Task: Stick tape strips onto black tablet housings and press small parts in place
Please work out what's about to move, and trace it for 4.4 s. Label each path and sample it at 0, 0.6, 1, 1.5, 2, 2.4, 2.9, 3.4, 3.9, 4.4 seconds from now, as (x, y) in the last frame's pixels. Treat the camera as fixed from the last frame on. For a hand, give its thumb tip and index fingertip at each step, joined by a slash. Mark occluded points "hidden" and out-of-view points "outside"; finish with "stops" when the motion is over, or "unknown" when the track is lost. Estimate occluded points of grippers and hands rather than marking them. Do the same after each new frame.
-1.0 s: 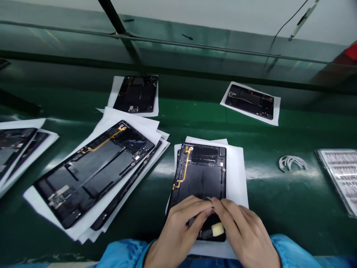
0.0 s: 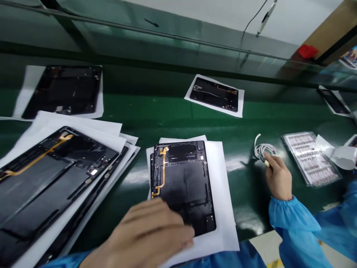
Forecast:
black pry tool with yellow tape band: (267, 163) (201, 179) (197, 170) (193, 170) (192, 171) (193, 170) (193, 169) (192, 171) (204, 161) (230, 173)
left hand: (188, 239)/(193, 242) (190, 172)/(191, 164) (190, 255)/(191, 230) (193, 246)/(193, 232) (194, 244)/(193, 226) (199, 243)/(193, 220) (199, 243)/(192, 222) (197, 240)/(192, 221) (194, 223)/(192, 186) (162, 160)/(161, 153)
right hand: (272, 164)/(265, 154) (188, 180)/(187, 183) (188, 173)/(188, 173) (191, 169)/(186, 171) (192, 169)/(186, 171) (193, 169)/(186, 171) (194, 168)/(187, 169) (195, 169)/(186, 170) (198, 160)/(197, 150) (221, 175)/(228, 181)

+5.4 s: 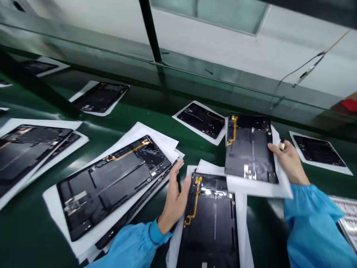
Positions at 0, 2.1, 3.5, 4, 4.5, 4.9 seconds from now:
black pry tool with yellow tape band: (282, 145) (287, 260) (257, 225) (257, 221) (258, 220) (261, 224)
white paper sheet: (258, 160) (263, 150) stops
black tablet housing: (201, 120) (208, 227) (206, 233) stops
white paper sheet: (201, 123) (220, 235) (223, 217) stops
left hand: (187, 177)/(183, 161) (195, 211)/(192, 197) (209, 199)/(215, 197) unknown
right hand: (267, 145)/(274, 147) (286, 246)/(268, 256) (238, 216)/(239, 213) (239, 212)/(238, 210) (240, 209)/(240, 211) (240, 213)/(241, 214)

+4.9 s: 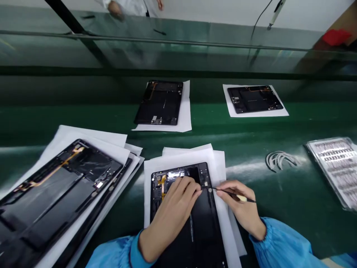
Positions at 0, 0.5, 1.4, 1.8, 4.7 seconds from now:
black pry tool with yellow tape band: (241, 197) (240, 196) (232, 187) (238, 187) (235, 167)
black tablet housing: (187, 220) (187, 220) (187, 220) (187, 220) (30, 186)
white paper sheet: (187, 214) (187, 214) (187, 214) (187, 214) (26, 208)
left hand: (196, 192)/(200, 196) (196, 190)/(200, 195) (198, 189)/(199, 194) (197, 188)/(200, 193) outside
right hand: (218, 192)/(220, 193) (217, 191)/(219, 191) (211, 190)/(212, 188) (217, 188)/(219, 188) (229, 163)/(226, 161)

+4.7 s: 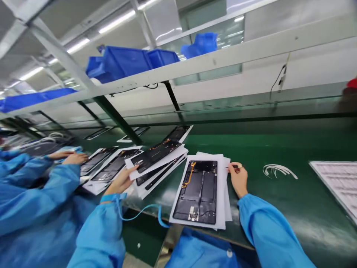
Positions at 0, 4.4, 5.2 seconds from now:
black pry tool with yellow tape band: (235, 167) (233, 190) (221, 203)
right hand: (230, 162)/(230, 163) (235, 184)/(228, 176) (226, 200)/(214, 188)

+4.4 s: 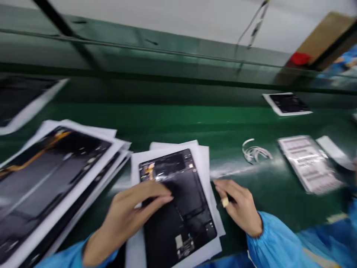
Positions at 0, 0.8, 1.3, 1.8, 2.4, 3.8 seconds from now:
black pry tool with yellow tape band: (224, 200) (208, 218) (207, 219) (207, 219) (204, 219) (186, 196)
right hand: (223, 188)/(213, 180) (211, 207)/(193, 200) (210, 206)/(192, 199) (212, 207)/(193, 199) (210, 209)/(192, 200) (181, 190)/(178, 178)

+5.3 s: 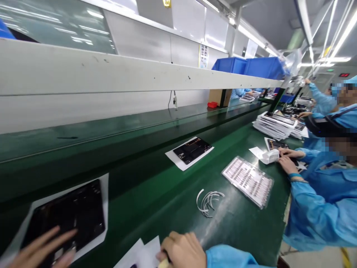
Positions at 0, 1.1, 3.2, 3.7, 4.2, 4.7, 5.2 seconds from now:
black pry tool with yellow tape band: (163, 263) hidden outside outside outside outside outside
black tablet housing: (191, 150) hidden outside stops
white paper sheet: (190, 153) hidden outside stops

